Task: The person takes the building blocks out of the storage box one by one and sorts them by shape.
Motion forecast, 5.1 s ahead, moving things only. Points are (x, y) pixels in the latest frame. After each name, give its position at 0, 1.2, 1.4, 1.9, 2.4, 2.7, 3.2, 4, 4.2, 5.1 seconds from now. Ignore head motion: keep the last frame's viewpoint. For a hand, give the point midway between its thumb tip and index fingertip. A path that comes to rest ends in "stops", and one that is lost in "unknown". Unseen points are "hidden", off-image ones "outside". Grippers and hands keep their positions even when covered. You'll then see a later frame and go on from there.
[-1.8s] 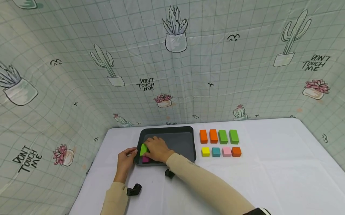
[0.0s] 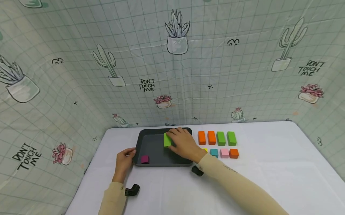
green rectangular block: (167, 140) (222, 138) (229, 139) (242, 138) stops
right hand: (169, 140) (224, 138) (230, 139) (244, 139) (246, 141) (245, 140) (243, 139) (240, 137) (235, 137) (195, 148)

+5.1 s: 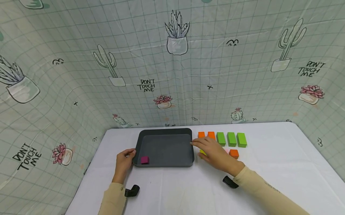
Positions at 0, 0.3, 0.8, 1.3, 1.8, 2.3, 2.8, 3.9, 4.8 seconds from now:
magenta cube block: (144, 160) (144, 160) (144, 160) (144, 160) (144, 160) (144, 160) (144, 159) (154, 155) (186, 145)
right hand: (195, 149) (186, 152) (171, 153) (160, 155) (153, 156) (147, 158) (149, 157) (155, 154) (187, 145)

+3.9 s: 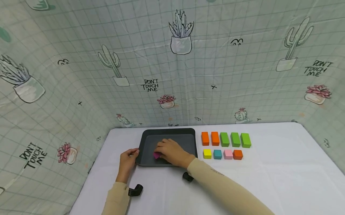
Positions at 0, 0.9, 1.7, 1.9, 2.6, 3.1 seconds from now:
magenta cube block: (157, 155) (189, 145) (217, 148) (224, 149) (245, 150) (251, 154)
right hand: (159, 154) (191, 145) (218, 148) (226, 150) (247, 151) (254, 153)

